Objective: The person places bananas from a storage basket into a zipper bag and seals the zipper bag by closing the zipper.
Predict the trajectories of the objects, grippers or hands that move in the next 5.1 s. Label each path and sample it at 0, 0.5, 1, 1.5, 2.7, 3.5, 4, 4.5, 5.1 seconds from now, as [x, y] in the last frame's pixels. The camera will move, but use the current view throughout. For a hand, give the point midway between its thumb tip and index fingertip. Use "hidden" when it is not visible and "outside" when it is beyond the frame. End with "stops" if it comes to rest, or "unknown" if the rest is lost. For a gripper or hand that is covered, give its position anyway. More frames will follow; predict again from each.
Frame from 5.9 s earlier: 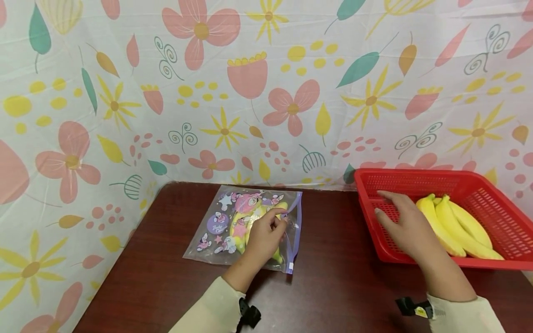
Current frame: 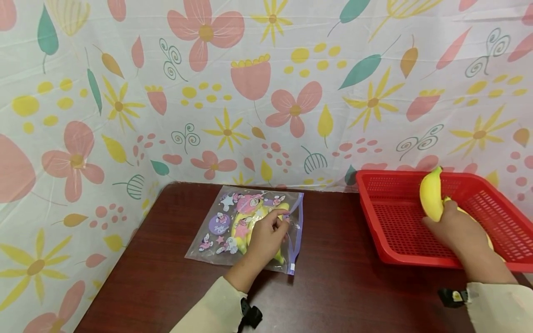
yellow banana: [431, 195] [429, 192] [419, 193] [410, 193] [376, 196] [351, 202] [337, 210] [325, 220] [316, 233]
right hand: [446, 217] [443, 212] [431, 212] [423, 210] [388, 211] [364, 218] [352, 225] [342, 235] [333, 245]

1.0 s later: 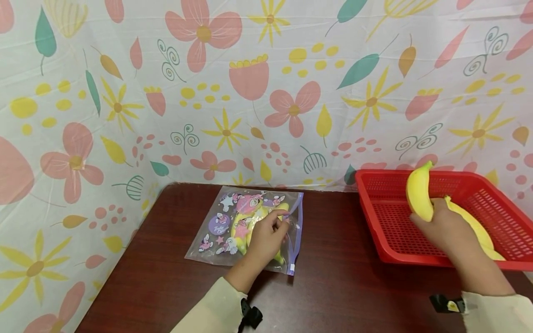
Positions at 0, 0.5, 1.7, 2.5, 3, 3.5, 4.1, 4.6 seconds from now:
yellow banana: [418, 192] [410, 192] [375, 195] [350, 201] [336, 210] [325, 220] [315, 233] [307, 237]
right hand: [431, 211] [423, 210] [387, 211] [364, 217] [351, 225] [341, 235] [332, 245] [325, 250]

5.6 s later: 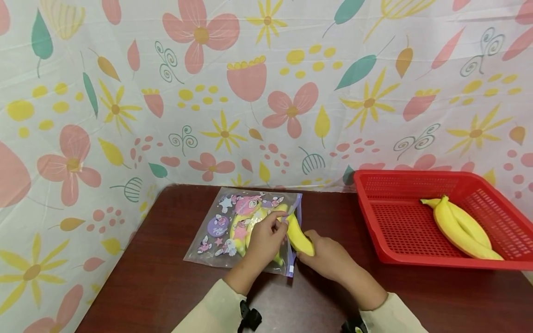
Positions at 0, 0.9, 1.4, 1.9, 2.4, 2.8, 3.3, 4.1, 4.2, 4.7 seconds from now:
yellow banana: [297, 237] [292, 233] [289, 229] [286, 230] [281, 229] [278, 229] hidden hidden hidden hidden
right hand: [311, 246] [303, 238] [300, 234] [298, 235] [297, 237] [298, 238] stops

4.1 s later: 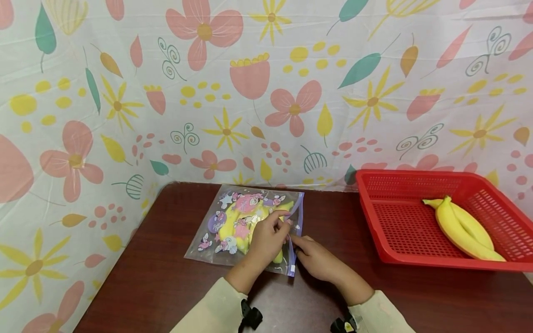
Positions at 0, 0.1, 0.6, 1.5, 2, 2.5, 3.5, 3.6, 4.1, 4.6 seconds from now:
right hand: [299, 242] [299, 241] [298, 241] [304, 243] [309, 237] [315, 229] [334, 208] [337, 207] [351, 201] [371, 199]

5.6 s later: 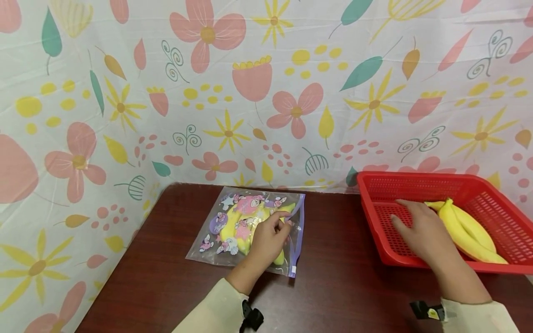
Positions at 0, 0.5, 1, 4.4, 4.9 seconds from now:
right hand: [401, 210] [414, 214] [429, 219] unknown

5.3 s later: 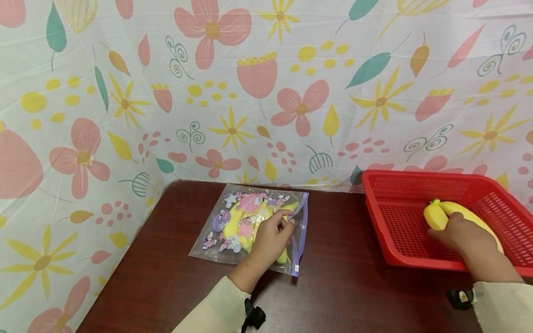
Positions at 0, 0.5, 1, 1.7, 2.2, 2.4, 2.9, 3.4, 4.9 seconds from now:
yellow banana: hidden [442, 211] [445, 205] [446, 201] [439, 197] [435, 196] [422, 195] [411, 196] [374, 198]

